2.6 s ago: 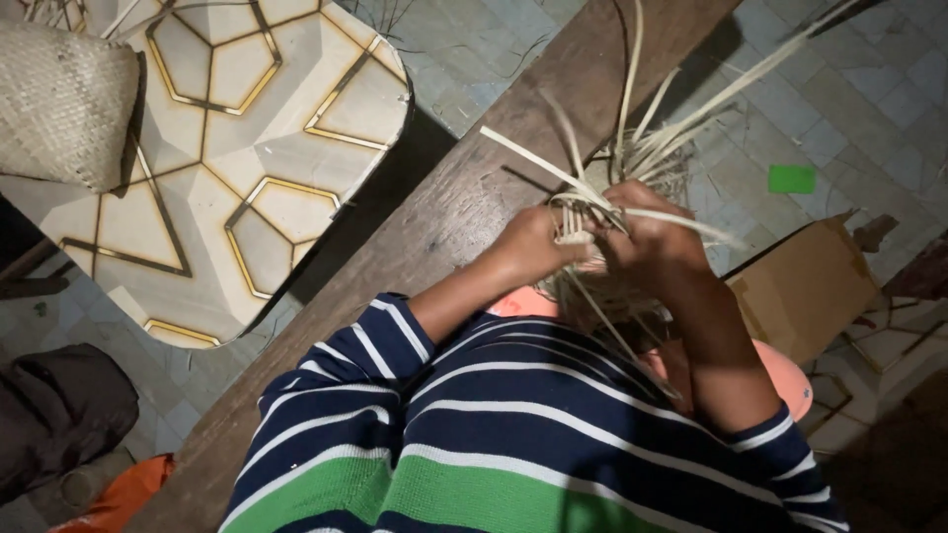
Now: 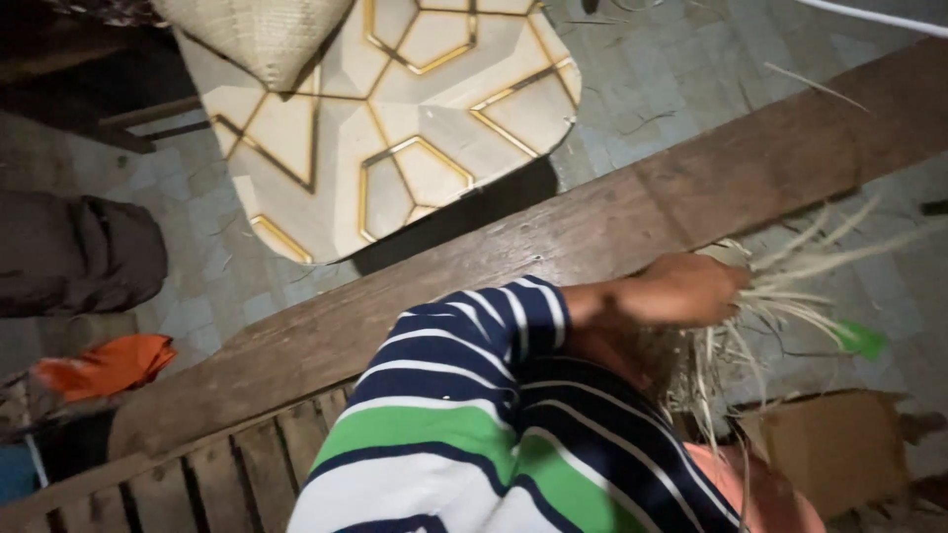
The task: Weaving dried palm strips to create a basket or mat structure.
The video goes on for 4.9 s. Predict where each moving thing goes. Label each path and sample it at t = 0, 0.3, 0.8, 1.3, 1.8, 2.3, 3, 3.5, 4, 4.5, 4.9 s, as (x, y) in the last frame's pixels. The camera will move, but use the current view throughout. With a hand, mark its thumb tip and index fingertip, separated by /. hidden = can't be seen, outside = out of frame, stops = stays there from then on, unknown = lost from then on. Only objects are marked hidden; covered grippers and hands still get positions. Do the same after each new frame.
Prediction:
partly woven palm basket with loose strips: (711, 318) (705, 320) (695, 317) (721, 304) (709, 312) (743, 306) (737, 318) (730, 319) (729, 319) (729, 326) (729, 317)
left hand: (733, 311)/(741, 287) (722, 333)/(742, 298) (705, 325)/(725, 301) (725, 284)/(736, 261) (714, 296)/(690, 276) (752, 296)/(743, 293) (734, 318)/(709, 317) (701, 320)/(703, 323) (627, 232)/(626, 228) (714, 326)/(699, 321) (711, 308)/(714, 303)
right hand: (791, 459)/(807, 415) (685, 348)/(718, 331) (694, 334)/(701, 337) (645, 343)/(667, 365) (647, 348)/(662, 368) (694, 358)/(708, 352) (748, 318)/(764, 291) (735, 326)/(734, 299) (748, 330)/(749, 314) (729, 329)/(740, 309) (795, 336)/(835, 329)

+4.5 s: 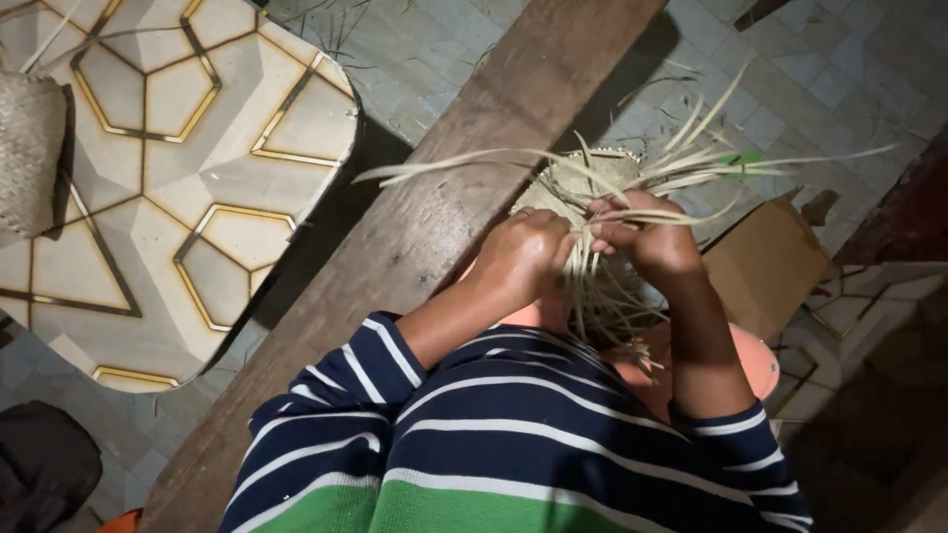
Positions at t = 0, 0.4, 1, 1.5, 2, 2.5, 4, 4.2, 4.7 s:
partly woven palm basket with loose strips: (590, 230) (587, 221) (596, 215) (580, 223) (593, 219) (584, 212) (582, 193) (590, 201) (589, 201)
left hand: (574, 239)/(562, 239) (568, 222)/(569, 215) (565, 233)/(567, 228) (574, 229)/(580, 225) (567, 235)/(571, 228) (558, 220)/(562, 224) (574, 227)/(569, 207) (572, 200)/(565, 211) (572, 199)/(571, 203)
right hand: (593, 232)/(595, 207) (636, 213)/(665, 188) (567, 206)/(572, 186) (597, 214)/(604, 212) (569, 260)/(571, 249) (637, 338)/(635, 327) (554, 278)/(567, 262) (559, 281)/(568, 268) (564, 274)/(575, 259)

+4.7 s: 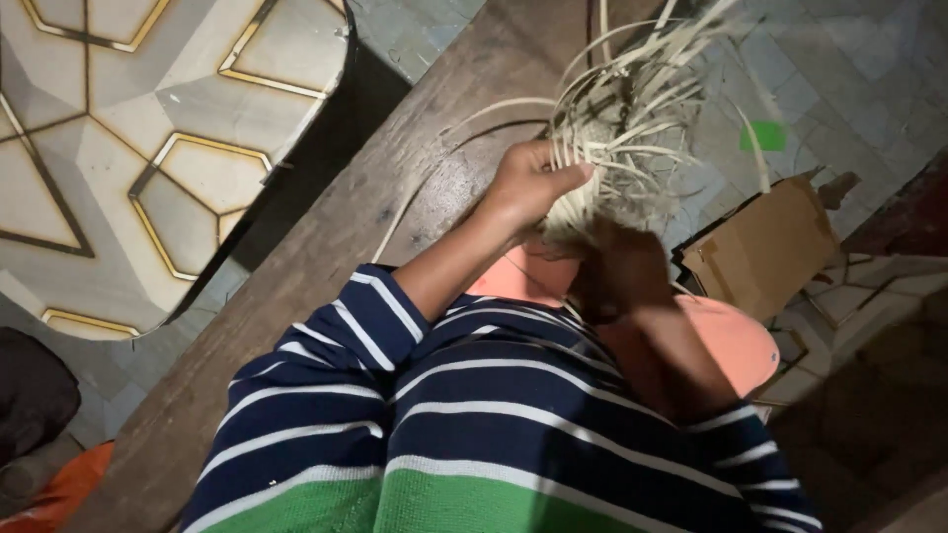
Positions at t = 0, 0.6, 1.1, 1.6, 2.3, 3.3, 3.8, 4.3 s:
partly woven palm basket with loose strips: (610, 166) (605, 190) (598, 180) (615, 180) (589, 197) (571, 190) (589, 195) (572, 184)
left hand: (592, 162)/(589, 166) (611, 191)/(601, 200) (615, 176)/(619, 163) (609, 179)/(616, 132) (611, 174)/(612, 119) (623, 270)/(643, 258) (601, 167)/(590, 161) outside
right hand: (571, 247)/(585, 231) (624, 180)/(618, 168) (622, 182)/(625, 172) (608, 176)/(616, 173) (586, 162)/(603, 167) (599, 169)/(610, 163) (605, 165)/(612, 164) (615, 164)/(612, 177)

